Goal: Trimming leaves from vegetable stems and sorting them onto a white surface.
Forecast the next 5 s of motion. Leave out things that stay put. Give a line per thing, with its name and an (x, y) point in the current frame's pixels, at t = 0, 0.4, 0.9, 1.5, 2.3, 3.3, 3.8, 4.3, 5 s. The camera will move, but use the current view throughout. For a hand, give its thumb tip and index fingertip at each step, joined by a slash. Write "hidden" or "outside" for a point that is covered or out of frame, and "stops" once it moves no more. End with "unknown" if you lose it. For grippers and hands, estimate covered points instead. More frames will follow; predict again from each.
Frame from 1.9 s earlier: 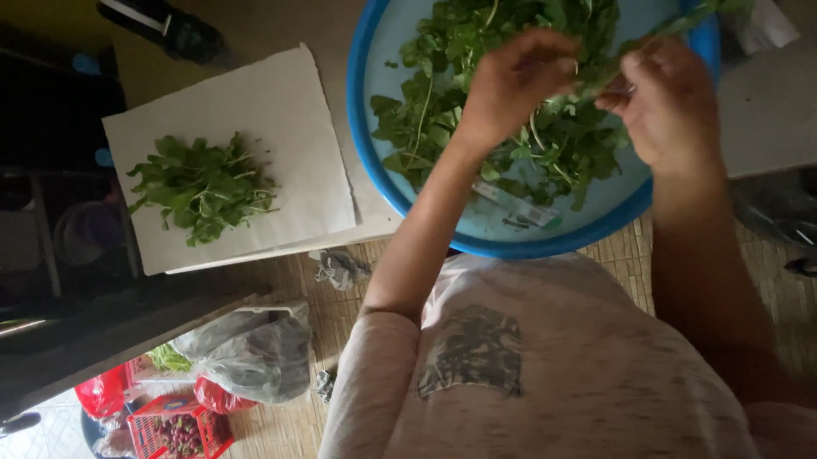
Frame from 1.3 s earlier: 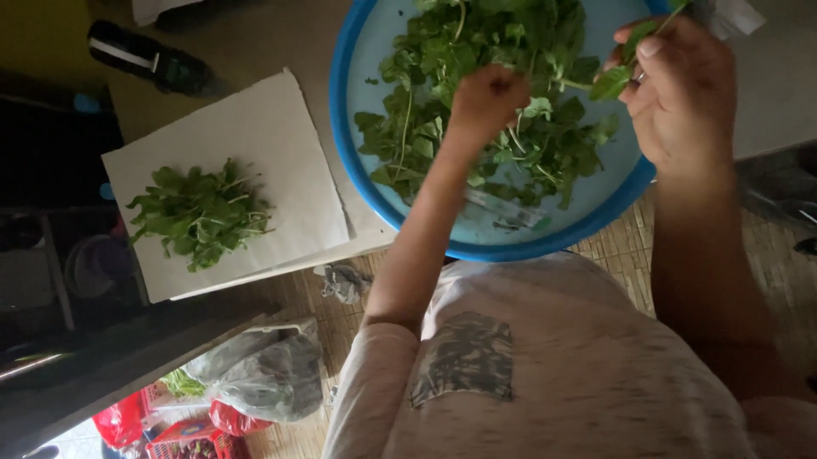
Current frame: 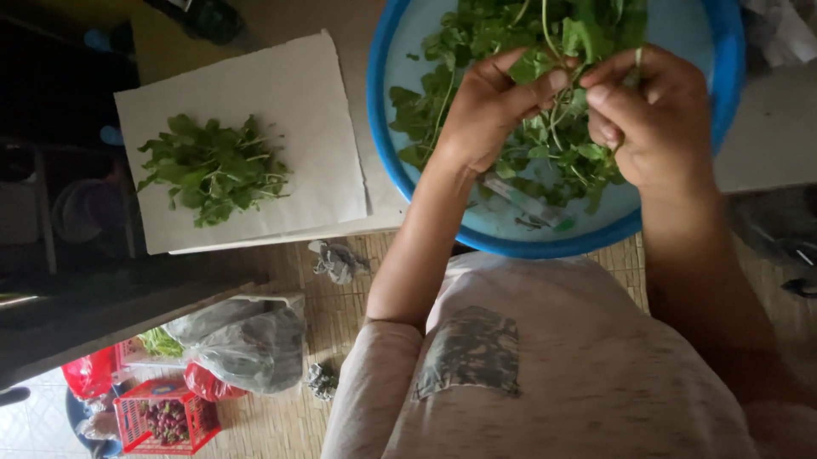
bunch of leafy green sprigs: (636, 64) (600, 51) (605, 49) (743, 80) (764, 108) (812, 73) (751, 67) (735, 53) (732, 53)
leafy sprig with thin pale stem: hidden hidden hidden hidden (598, 76) (662, 59) (643, 57) (630, 53) (588, 55)
left hand: (562, 82)/(570, 67) (559, 84)/(565, 62) (507, 71)/(497, 78) (603, 63)/(600, 71) (625, 52)/(609, 70) (657, 37)/(660, 48) (639, 35)/(643, 43) (614, 39)/(615, 49) (568, 32)/(584, 29)
right hand: (590, 86)/(590, 88) (564, 83)/(570, 86) (574, 67)/(549, 66) (782, 2)/(747, 28) (785, 35)/(769, 41) (748, 85)/(742, 117) (678, 98)/(683, 97) (685, 85)/(678, 91) (671, 104)/(655, 97)

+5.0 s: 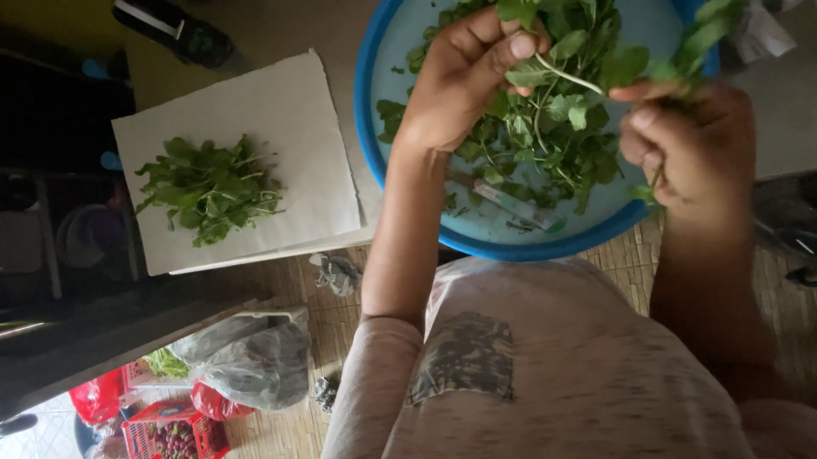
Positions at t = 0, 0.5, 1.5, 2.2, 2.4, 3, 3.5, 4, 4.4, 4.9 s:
bunch of leafy green sprigs: (689, 57) (654, 65) (660, 63) (606, 82) (607, 105) (725, 89) (726, 98) (720, 56) (635, 74) (421, 110)
leafy sprig with thin pale stem: (551, 66) (577, 58) (561, 72) (543, 77) hidden hidden hidden hidden hidden hidden
long branching leafy stem: hidden hidden hidden hidden hidden hidden (594, 62) (615, 41) (586, 45) (288, 215)
left hand: (528, 47)/(544, 43) (559, 77)/(543, 88) (547, 92)/(526, 106) (525, 71)/(536, 71) (567, 95)/(553, 116) (577, 62)/(562, 58) (589, 22)/(579, 28) (579, 0)/outside (535, 23)/(544, 8) (269, 213)/(267, 206)
right hand: (638, 108)/(621, 103) (611, 91)/(623, 94) (607, 106)/(614, 113) (568, 127)/(565, 117) (629, 73)/(586, 86) (769, 36)/(744, 40) (776, 47)/(753, 43) (680, 82)/(668, 87) (611, 97)/(588, 114) (409, 127)/(411, 125)

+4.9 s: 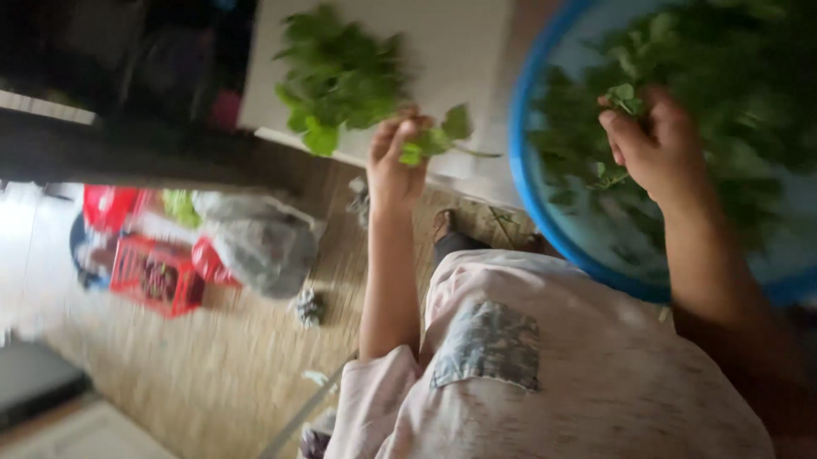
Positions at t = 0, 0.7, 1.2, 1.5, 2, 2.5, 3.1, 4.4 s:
small knife with clear and green handle: (624, 238) (624, 238) (624, 238) (624, 238) (624, 238) hidden hidden (556, 163)
bunch of leafy green sprigs: (625, 102) (354, 74) (346, 78) stops
long branching leafy stem: (428, 138) (199, 169) (276, 63) (403, 68) (574, 92) (586, 86) (599, 110) (337, 69)
left hand: (412, 127)/(413, 118) (225, 164)/(228, 160) (286, 77)/(288, 78) (413, 123)/(423, 126) (566, 98)/(577, 86) (574, 95)/(580, 89) (625, 122)/(638, 109) (380, 69)/(378, 69)
right hand: (607, 113)/(606, 112) (327, 92)/(333, 47) (350, 52)/(352, 48) (463, 59)/(467, 74) (602, 168)/(620, 164) (625, 214)/(650, 178) (650, 146)/(662, 98) (560, 190)/(580, 152)

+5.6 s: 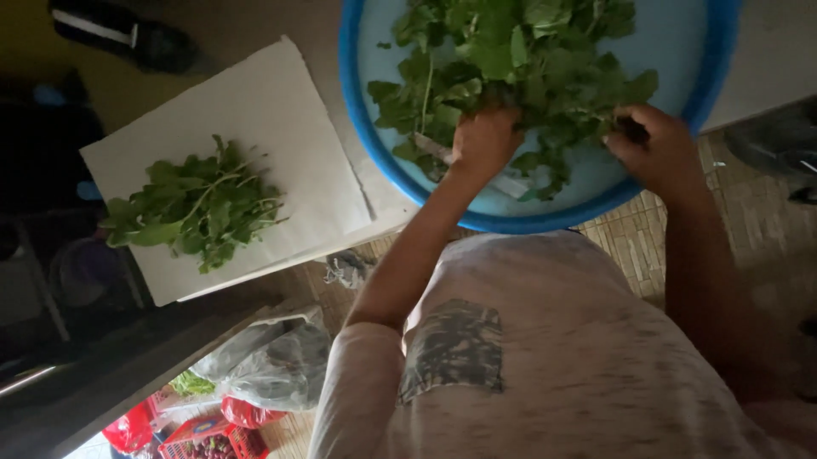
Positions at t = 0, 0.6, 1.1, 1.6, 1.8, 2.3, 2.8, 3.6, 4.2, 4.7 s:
small knife with clear and green handle: (449, 158) (449, 158) (449, 158) (449, 158) (449, 158) (459, 162) (548, 138) (538, 169) (552, 185) (552, 197)
short leafy green sprig: (600, 117) (638, 77) (592, 79) (568, 82) (537, 92) (440, 91) (438, 78) (471, 120) (479, 124) (477, 137)
left hand: (524, 132)/(515, 106) (542, 109)/(530, 90) (527, 50)/(521, 40) (477, 60)/(440, 32) (525, 89)/(512, 45) (420, 78)/(429, 68) (432, 83)/(436, 74) (494, 112)/(494, 112) (502, 112)/(501, 118) (492, 129)/(489, 139)
right hand: (609, 137)/(613, 123) (662, 86)/(657, 67) (651, 112)/(645, 68) (595, 88)/(586, 107) (568, 105)/(560, 112) (464, 178)/(459, 149) (549, 116)/(510, 84) (517, 124)/(503, 113) (521, 128)/(511, 113) (507, 138)/(508, 137)

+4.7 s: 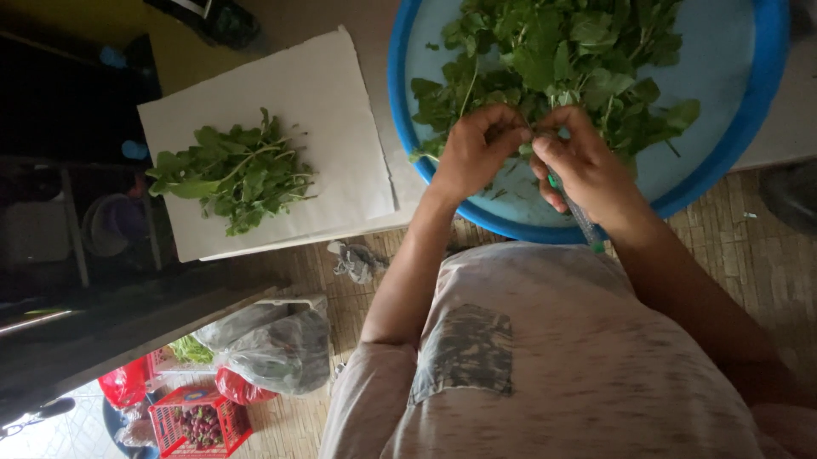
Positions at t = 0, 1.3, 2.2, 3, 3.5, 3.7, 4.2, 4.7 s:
small knife with clear and green handle: (574, 207) hidden (525, 187) stops
short leafy green sprig: (511, 138) (516, 141) (494, 156) (610, 93) (554, 79) hidden hidden hidden
leafy sprig with curved stem: hidden hidden (620, 132) (676, 99) (741, 24) (749, 3) outside (631, 103)
left hand: (526, 132)/(522, 141) (511, 123)/(521, 113) (487, 85)/(512, 93) (659, 123)/(653, 81) (618, 91)/(616, 93) (544, 47)/(567, 18) (559, 65)/(562, 34) (615, 40)/(606, 77)
right hand: (539, 141)/(540, 141) (539, 161)/(536, 136) (642, 115)/(638, 126) (684, 94)/(720, 50) outside outside (813, 8)/outside (680, 73)/(703, 40)

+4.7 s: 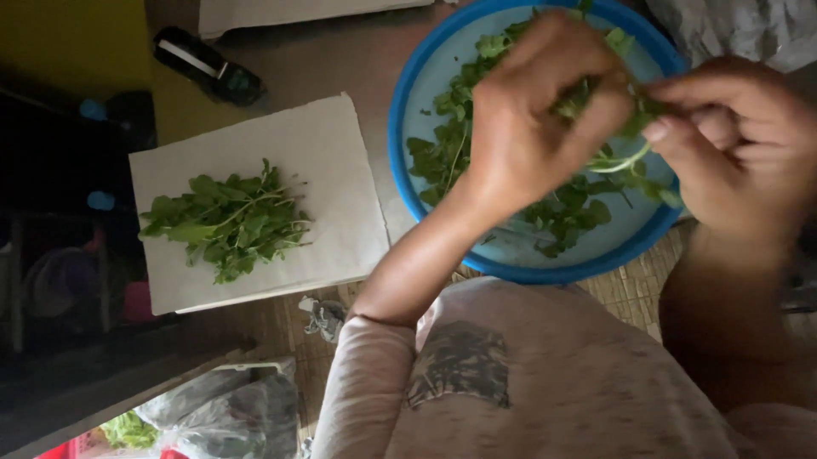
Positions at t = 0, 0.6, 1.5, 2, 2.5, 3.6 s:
leafy sprig with curved stem: (619, 128) (587, 114) (548, 111) (542, 96) (546, 96) (499, 97)
left hand: (617, 71)/(611, 97) (570, 67)/(562, 92) (531, 66)/(542, 74) (501, 72)/(523, 58) (558, 107)/(543, 107) (499, 93)/(488, 103)
right hand: (647, 112)/(659, 89) (599, 104)/(599, 91) unknown

